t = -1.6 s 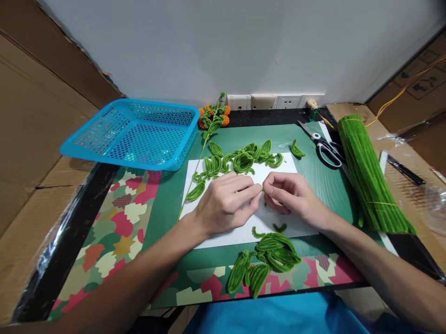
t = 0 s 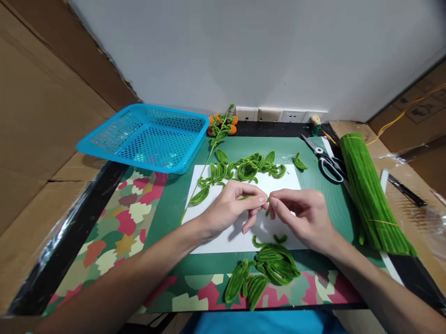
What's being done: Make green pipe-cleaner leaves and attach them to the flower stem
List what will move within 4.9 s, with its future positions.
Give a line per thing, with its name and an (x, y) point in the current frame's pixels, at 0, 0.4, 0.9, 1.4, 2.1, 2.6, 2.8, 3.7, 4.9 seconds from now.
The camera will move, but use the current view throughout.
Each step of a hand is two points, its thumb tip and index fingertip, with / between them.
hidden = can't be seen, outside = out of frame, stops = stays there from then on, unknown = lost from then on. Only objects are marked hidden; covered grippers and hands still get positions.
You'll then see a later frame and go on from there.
green pipe-cleaner leaf: (256, 199) (250, 202) (253, 200) (257, 195) (261, 211) (260, 196) (253, 207) (257, 197) (260, 195)
left hand: (270, 199)/(266, 213) (268, 208)/(261, 219) (263, 201)/(267, 199) (260, 198)/(263, 198) (270, 208)/(261, 224) (263, 198)/(264, 198) (269, 202)/(266, 212) (263, 200)/(263, 197) (265, 195)/(266, 194)
right hand: (268, 201)/(269, 216) (270, 212)/(265, 219) (267, 197)/(270, 212) (268, 199)/(274, 216) (278, 214)/(270, 224) (268, 194)/(270, 210) (271, 202)/(266, 213) (268, 200)/(278, 213) (269, 191)/(274, 210)

